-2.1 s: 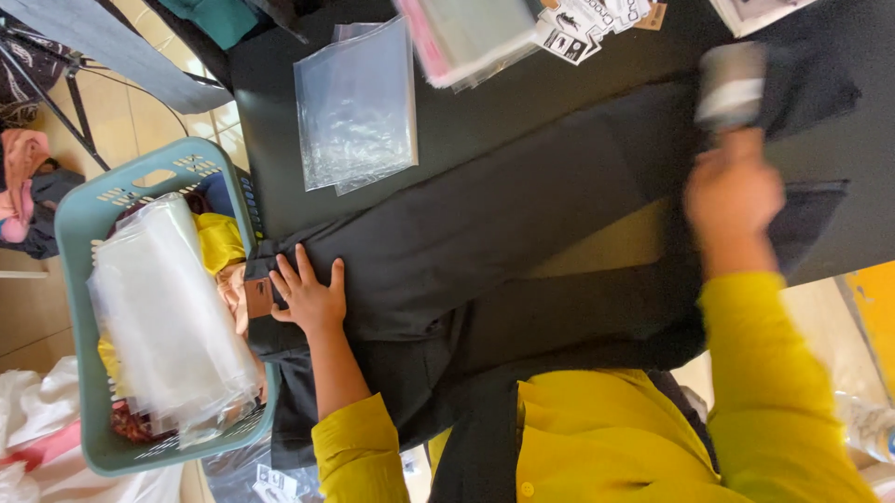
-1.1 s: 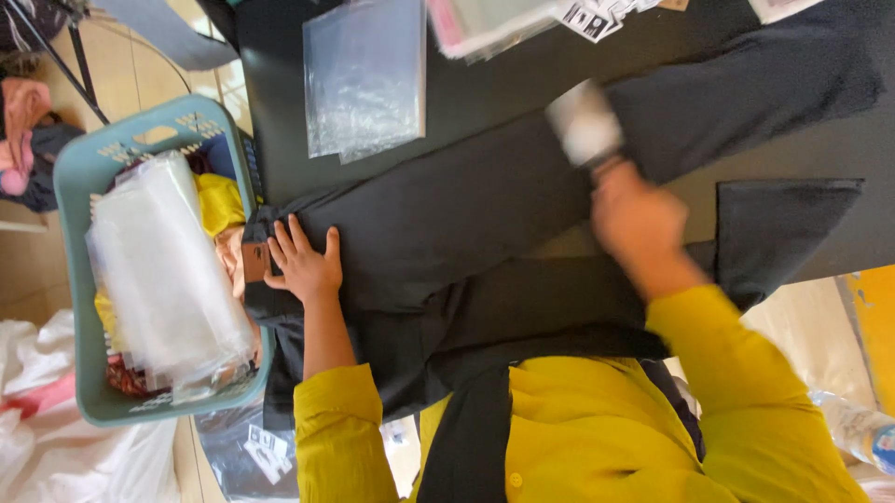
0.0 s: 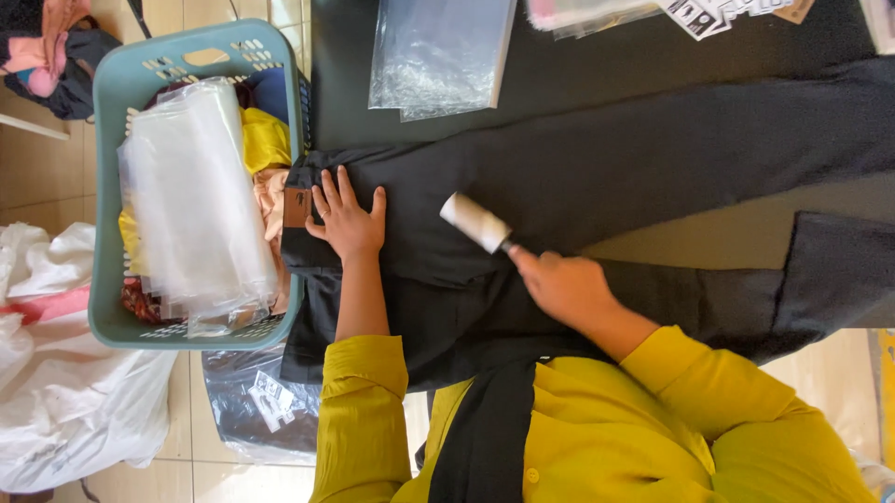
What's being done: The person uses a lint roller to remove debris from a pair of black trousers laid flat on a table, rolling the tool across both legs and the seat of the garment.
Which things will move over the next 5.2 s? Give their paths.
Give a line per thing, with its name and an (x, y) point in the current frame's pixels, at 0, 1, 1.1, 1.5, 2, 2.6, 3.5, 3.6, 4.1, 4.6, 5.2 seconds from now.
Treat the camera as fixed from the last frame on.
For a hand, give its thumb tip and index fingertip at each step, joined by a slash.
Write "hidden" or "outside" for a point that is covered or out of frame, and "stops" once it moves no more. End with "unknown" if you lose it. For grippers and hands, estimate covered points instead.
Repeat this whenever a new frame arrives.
lint roller: (482, 228) (761, 86) (770, 80) (771, 77) (756, 79) (761, 77) (758, 81) (749, 73) (644, 55) (496, 191) (764, 99)
black trousers: (524, 231) (524, 231) (524, 231) (524, 231) (524, 231) (512, 237) (504, 241) (505, 243) (509, 240) (529, 234) (529, 234)
small stack of clear plastic bags: (441, 45) (441, 45) (441, 45) (441, 45) (429, 41) stops
left hand: (378, 189)/(341, 170) (381, 194)/(351, 172) (405, 200)/(383, 172) (608, 225)/(613, 176) (518, 150)/(510, 110) (331, 156)/(331, 128) (330, 148)/(324, 150) (347, 154)/(345, 158) (365, 156)/(358, 150) (462, 188)/(457, 153) (419, 194)/(387, 165)
right hand: (525, 272)/(520, 257) (743, 151)/(765, 135) (740, 157)/(768, 135) (743, 155)/(775, 137) (737, 155)/(765, 142) (741, 152)/(768, 141) (731, 146)/(765, 139) (737, 141)/(762, 137) (681, 104)/(700, 93) (547, 238)/(524, 214) (761, 172)/(766, 155)

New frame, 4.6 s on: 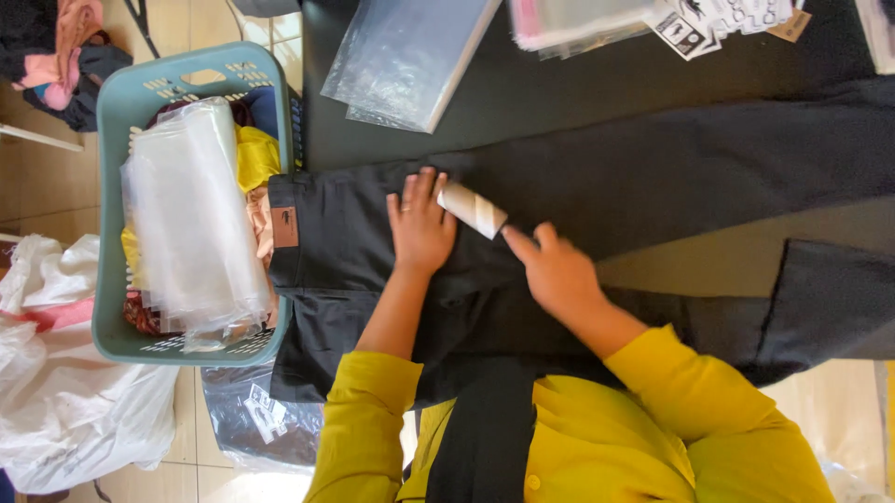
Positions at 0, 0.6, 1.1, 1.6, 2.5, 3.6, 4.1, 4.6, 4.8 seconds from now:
lint roller: (478, 214) (754, 119) outside (780, 165) (838, 200) outside (603, 216) (555, 243) (503, 277)
left hand: (448, 209)/(442, 174) (406, 214)/(374, 185) (403, 215)/(371, 185) (371, 241)/(344, 215) (372, 237)/(344, 211) (482, 310)/(499, 308) (472, 298)/(475, 289) (485, 309)/(483, 305) (477, 325)/(479, 325)
right hand: (529, 262)/(508, 237) (752, 194)/(757, 177) (881, 195)/(894, 174) (769, 236)/(782, 224) (799, 258)/(836, 253) (871, 194)/outside (620, 267)/(637, 269) (568, 297)/(587, 302) (535, 319)/(543, 315)

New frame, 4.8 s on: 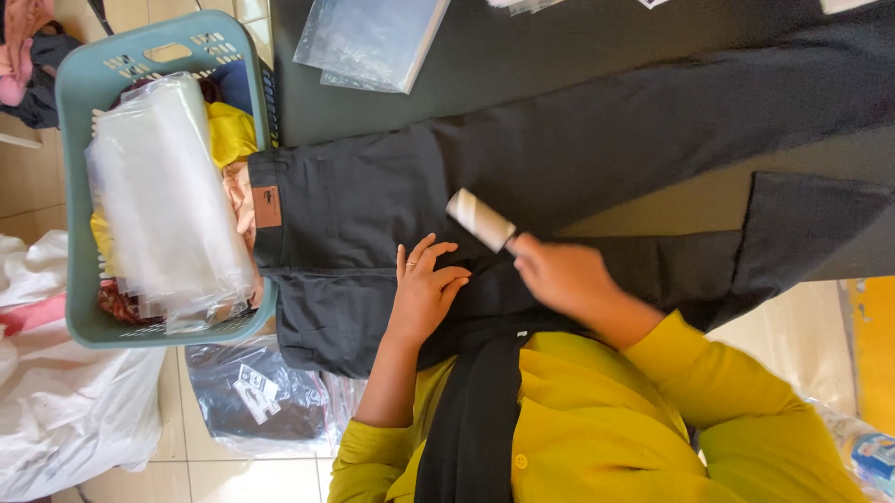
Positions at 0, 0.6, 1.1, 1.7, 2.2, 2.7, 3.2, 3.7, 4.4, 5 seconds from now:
lint roller: (488, 226) (445, 247) (438, 222) (566, 91) (452, 194) (409, 254) (388, 250) (418, 153) (452, 276) (417, 288)
left hand: (465, 278)/(466, 278) (335, 226)/(309, 208) (331, 228)/(309, 212) (330, 230)/(309, 212) (330, 231)/(310, 213) (328, 232)/(310, 213) (319, 233)/(310, 213) (317, 231)/(308, 212) (330, 228)/(307, 213) (383, 291)/(333, 209)
right hand: (521, 265)/(529, 262) (478, 275)/(492, 272) (469, 255)/(489, 253) (570, 137)/(600, 142) (483, 221)/(506, 221) (447, 271)/(462, 264) (425, 270)/(444, 263) (445, 186)/(470, 188) (507, 280)/(499, 263) (458, 288)/(450, 282)

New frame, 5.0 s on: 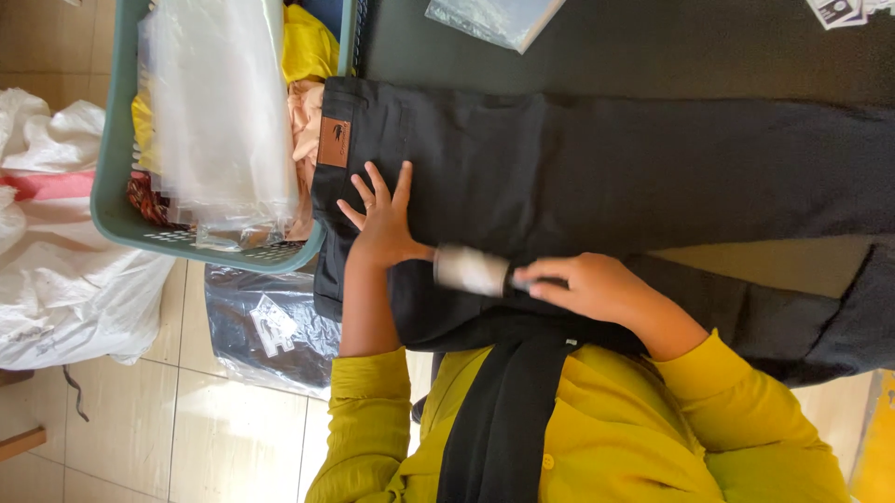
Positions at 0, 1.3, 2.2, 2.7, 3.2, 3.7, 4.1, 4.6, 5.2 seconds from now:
lint roller: (482, 274) (466, 177) (426, 110) (475, 135) (550, 253) (592, 208) (595, 205) (593, 203) (522, 248)
left hand: (435, 264)/(404, 163) (354, 194)/(357, 160) (360, 199)/(357, 167) (380, 204)/(370, 173) (459, 224)/(406, 167) (467, 227)/(460, 228) (454, 234)/(453, 234) (461, 240)/(464, 233) (459, 229)/(454, 203)
right hand: (530, 287)/(518, 277) (516, 184)/(515, 178) (469, 133)/(469, 133) (518, 168)/(517, 166) (614, 254)/(603, 250) (649, 237)/(633, 236) (649, 236)/(633, 238) (649, 232)/(634, 235) (559, 301)/(557, 277)

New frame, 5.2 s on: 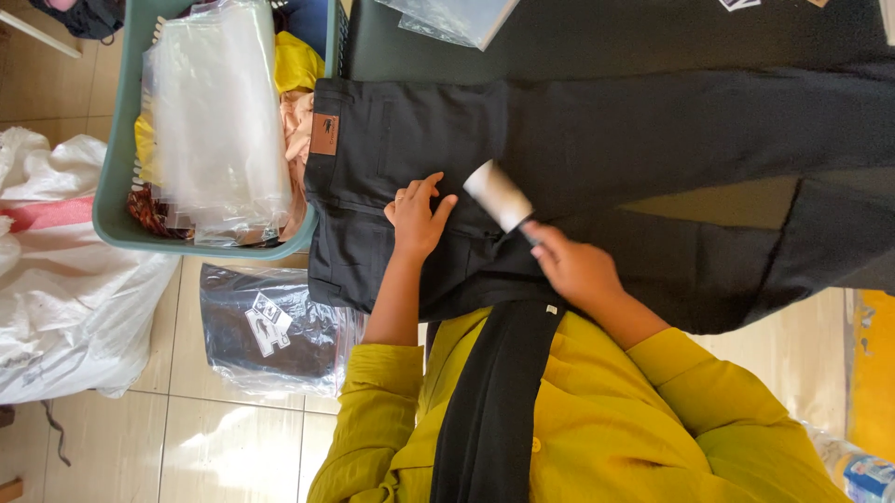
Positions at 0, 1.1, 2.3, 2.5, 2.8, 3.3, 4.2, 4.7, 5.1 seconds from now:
lint roller: (505, 204) (860, 141) (570, 179) (748, 110) (811, 82) (864, 100) (535, 166) (754, 91) (753, 104)
left hand: (447, 200)/(441, 177) (432, 193)/(433, 176) (498, 174)/(465, 145) (478, 169)/(454, 118) (486, 176)/(467, 120) (509, 195)/(502, 132) (436, 150)/(418, 113) (410, 139)/(377, 110) (410, 140)/(377, 112)
right hand: (543, 248)/(540, 229) (805, 203)/(821, 210) (602, 228)/(596, 210) (730, 170)/(741, 171) (775, 139)/(799, 132) (797, 152)/(831, 136) (575, 202)/(581, 200) (726, 164)/(743, 156) (734, 165)/(749, 160)

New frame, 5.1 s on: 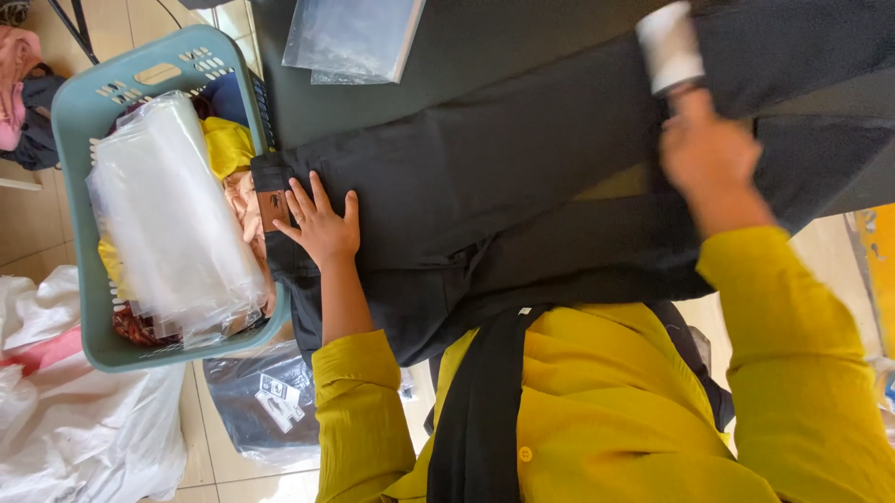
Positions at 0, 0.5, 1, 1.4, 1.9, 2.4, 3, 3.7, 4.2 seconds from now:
lint roller: (673, 60) (566, 125) (553, 168) (848, 76) (702, 93) (692, 70) (607, 64) (435, 197) (562, 106)
left hand: (350, 191)/(311, 174) (350, 195)/(311, 177) (349, 191)/(310, 173) (351, 191)/(312, 174) (351, 193)/(313, 176) (352, 192)/(313, 175) (351, 194)/(312, 175) (341, 195)/(328, 177) (353, 188)/(336, 185)
right hand: (673, 125)/(688, 116) (603, 179)/(602, 160) (601, 213)/(592, 182) (806, 146)/(830, 125) (707, 161)/(717, 146) (680, 143)/(692, 119) (613, 133)/(628, 135) (485, 233)/(468, 212) (570, 178)/(577, 152)

